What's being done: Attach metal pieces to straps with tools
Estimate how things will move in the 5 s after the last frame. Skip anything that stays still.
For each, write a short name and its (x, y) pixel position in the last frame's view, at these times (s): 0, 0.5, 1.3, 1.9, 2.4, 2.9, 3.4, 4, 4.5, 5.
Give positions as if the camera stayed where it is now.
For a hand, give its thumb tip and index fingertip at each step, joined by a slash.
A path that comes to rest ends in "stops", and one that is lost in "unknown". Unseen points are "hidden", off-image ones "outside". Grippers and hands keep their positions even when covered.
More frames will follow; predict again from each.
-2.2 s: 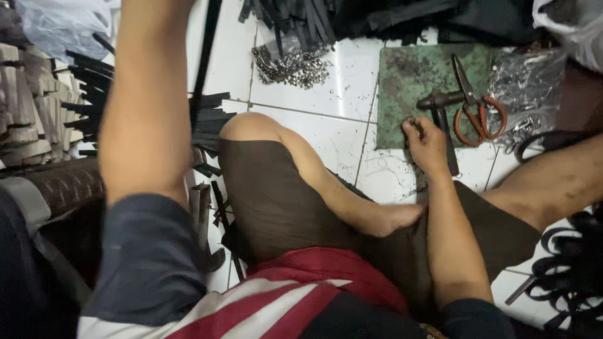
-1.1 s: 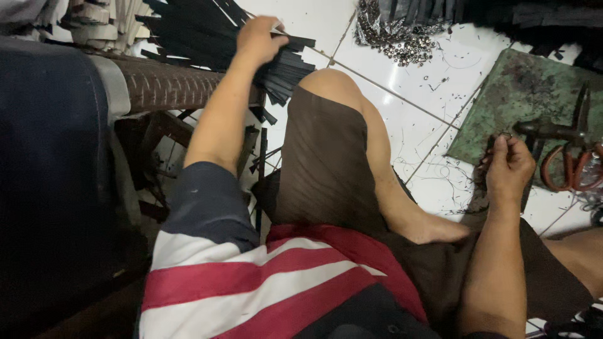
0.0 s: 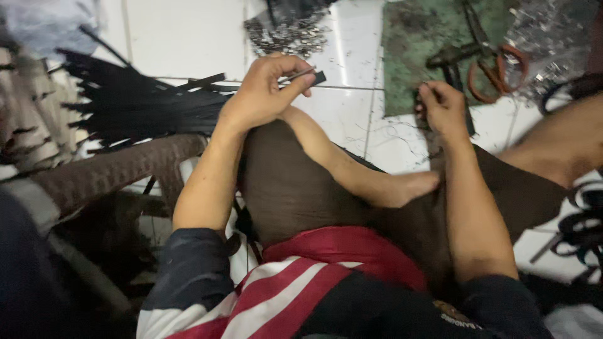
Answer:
orange-handled scissors: (490, 55) (490, 55) (490, 55) (490, 55) (490, 55) (490, 55) (483, 51) (449, 124) stops
thin metal punch: (300, 75) (231, 80) (121, 88) (362, 90) (378, 84) (385, 96) (384, 84) stops
metal swivel clasp: (426, 88) hidden hidden (417, 87) (428, 87) (409, 104) (404, 83) stops
black strap: (231, 87) (405, 60) (290, 101) (319, 105) (332, 90) (332, 99) (328, 94) stops
left hand: (310, 76)/(308, 88) (408, 44)/(406, 43) (132, 82)/(135, 72) (376, 93)/(382, 89) (391, 91)/(394, 96) (401, 102)/(397, 110) (399, 87)/(397, 94) (397, 89)/(402, 89) stops
right hand: (421, 86)/(420, 92) (381, 98)/(379, 83) (382, 117)/(377, 115) (424, 84)/(412, 85) (434, 83)/(425, 82) (409, 102)/(404, 98) (484, 76)/(501, 43) (433, 144)/(447, 115) (433, 146)/(444, 117) (431, 148)/(443, 121)

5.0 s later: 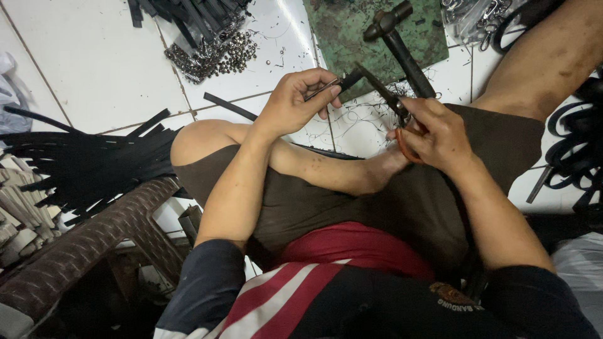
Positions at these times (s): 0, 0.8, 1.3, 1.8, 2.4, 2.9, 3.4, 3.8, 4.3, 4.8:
orange-handled scissors: (400, 112) (420, 36) stops
thin metal punch: (323, 89) (327, 87) (331, 84) (325, 85) (323, 67) (320, 64) (183, 102) (174, 94) (322, 67) (329, 49)
metal swivel clasp: (342, 81) (349, 84) (351, 87) (356, 86) (356, 69) (351, 65) (355, 66) stops
black strap: (267, 117) (265, 121) (263, 122) (266, 123) (255, 125) (267, 117) (271, 88) (265, 85) (267, 90) (305, 99)
left hand: (339, 92)/(344, 91) (343, 89)/(341, 96) (342, 87)/(336, 104) (342, 90)/(333, 99) (332, 73)/(325, 79) (335, 71)/(318, 77) (206, 105)/(189, 109) (191, 91)/(182, 90) (341, 93)/(323, 74) (331, 54)/(334, 65)
right hand: (395, 131)/(398, 102) (363, 80)/(345, 71) (345, 90)/(349, 92) (353, 85)/(357, 92) (344, 71)/(354, 77) (347, 70)/(350, 64) stops

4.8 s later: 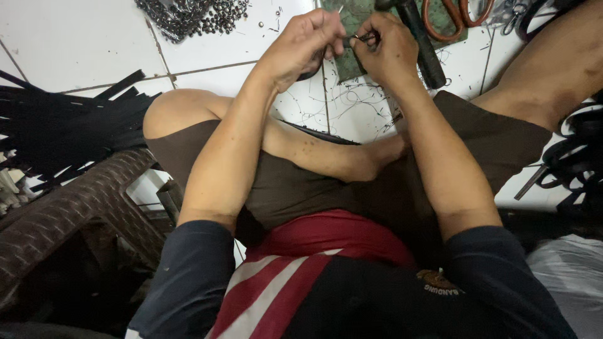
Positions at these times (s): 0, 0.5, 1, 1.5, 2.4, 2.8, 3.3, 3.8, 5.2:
thin metal punch: (336, 16) (333, 24) (339, 23) (339, 48) (341, 54) stops
black strap: (303, 73) (269, 57) (272, 50) (268, 58) (268, 59) (266, 62) (267, 61) (269, 58) (268, 55)
left hand: (339, 22)/(340, 35) (342, 37)/(337, 38) (333, 44)/(338, 34) (329, 52)/(340, 42) (333, 64)/(334, 58) (330, 56)/(344, 48) (335, 55)/(341, 53) (339, 54)/(343, 55) (337, 53)/(339, 45)

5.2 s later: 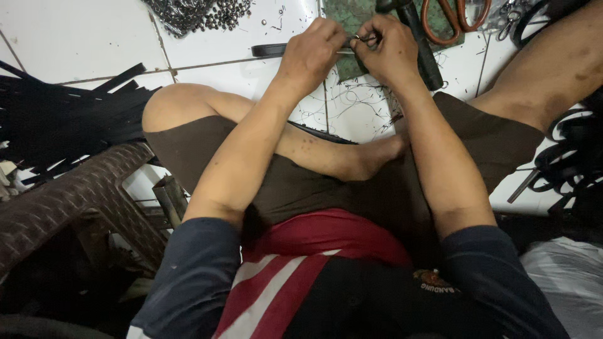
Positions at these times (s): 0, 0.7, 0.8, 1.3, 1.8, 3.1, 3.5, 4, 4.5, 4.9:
dark ball-peen hammer: (419, 40) (419, 40) (419, 40) (419, 40) (419, 40) (415, 28) (371, 60) (390, 35) (414, 31) (414, 31)
thin metal punch: (343, 53) (339, 26) (337, 24) (334, 25) (338, 28) (350, 38) (347, 38) (350, 42) (348, 41) (340, 40)
metal swivel clasp: (365, 40) (365, 38) (366, 39) (366, 40) (366, 41) (361, 45) (353, 50) (359, 45) stops
black strap: (268, 50) (269, 51) (271, 52) (271, 52) (271, 52) (274, 53) (274, 53) (273, 56) (272, 51) (285, 45)
left hand: (336, 50)/(339, 43) (344, 32)/(346, 32) (343, 31)/(345, 32) (341, 29)/(342, 32) (342, 33)/(345, 36) (348, 46)/(350, 39) (342, 53)/(347, 46) (340, 50)/(351, 40) (345, 46)/(349, 42) (303, 13)/(313, 22)
right hand: (356, 42)/(362, 37) (356, 42)/(364, 38) (355, 43)/(364, 39) (356, 45)/(363, 39) (357, 44)/(363, 39) (411, 33)/(417, 13) (373, 69)/(377, 37) (394, 37)/(392, 2) (353, 45)/(349, 39) (352, 45)/(351, 39)

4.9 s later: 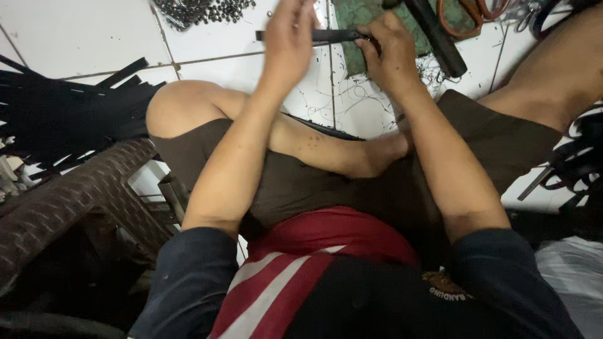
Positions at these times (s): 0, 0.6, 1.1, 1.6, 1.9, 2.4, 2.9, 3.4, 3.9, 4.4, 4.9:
orange-handled scissors: (469, 9) (469, 9) (469, 9) (469, 9) (469, 9) (469, 9) (469, 9) outside (391, 118) (381, 125) (383, 120)
thin metal punch: (349, 31) (336, 29) (329, 34) (230, 42) (185, 45) (125, 50) (104, 56) (306, 59) (336, 56) (335, 62) (336, 61)
metal swivel clasp: (368, 36) (377, 34) (390, 32) (386, 32) (378, 33) (383, 35) (394, 43) (392, 33) stops
black strap: (292, 37) (270, 55) (291, 104) outside hidden hidden hidden hidden hidden hidden hidden
black strap: hidden hidden hidden hidden hidden (77, 93) (52, 84) (223, 78) (257, 61) (257, 68) (258, 68)
left hand: (311, 3)/(322, 13) (340, 40)/(326, 41) (337, 46)/(320, 58) outside (100, 34)/(90, 32) (139, 64)/(128, 60) (117, 61)/(103, 57) (319, 71)/(316, 65) (351, 63)/(362, 52) (351, 67)/(362, 58) (350, 65)/(357, 63)
right hand: (362, 36)/(361, 30) (364, 39)/(364, 26) (381, 37)/(389, 35) (379, 37)/(379, 28) (375, 30)/(376, 26) (386, 32)/(384, 26) (398, 37)/(396, 30) (474, 17)/outside (402, 140)/(382, 121) (386, 142)/(372, 122) (382, 129)/(379, 118)

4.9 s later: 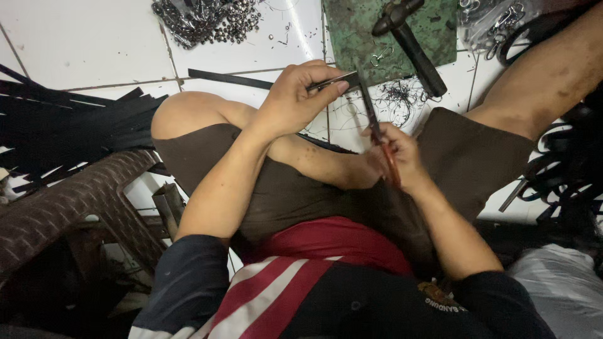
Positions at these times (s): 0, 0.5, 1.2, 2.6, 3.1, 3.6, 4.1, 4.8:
orange-handled scissors: (376, 132) (452, 15) (454, 24) stops
thin metal punch: (334, 80) (315, 64) (347, 79) (334, 56) (341, 65) stops
metal swivel clasp: (379, 58) (379, 58) (379, 64) (385, 63) (372, 71) (364, 76) (371, 80) (355, 80)
black strap: (264, 84) (243, 88) (253, 65) (265, 95) stops
left hand: (346, 84)/(352, 82) (331, 66)/(316, 67) (328, 70)/(332, 62) (347, 63)/(343, 69) (351, 73)/(347, 77) (357, 77)/(349, 77) (354, 76)/(353, 71) (351, 72)/(342, 77)
right hand: (373, 144)/(370, 134) (451, 26)/(455, 0) (380, 67)/(379, 64) (384, 67)/(380, 53) (368, 76)/(376, 67) (362, 80)/(361, 68) (375, 83)/(361, 77) (359, 78)/(355, 75)

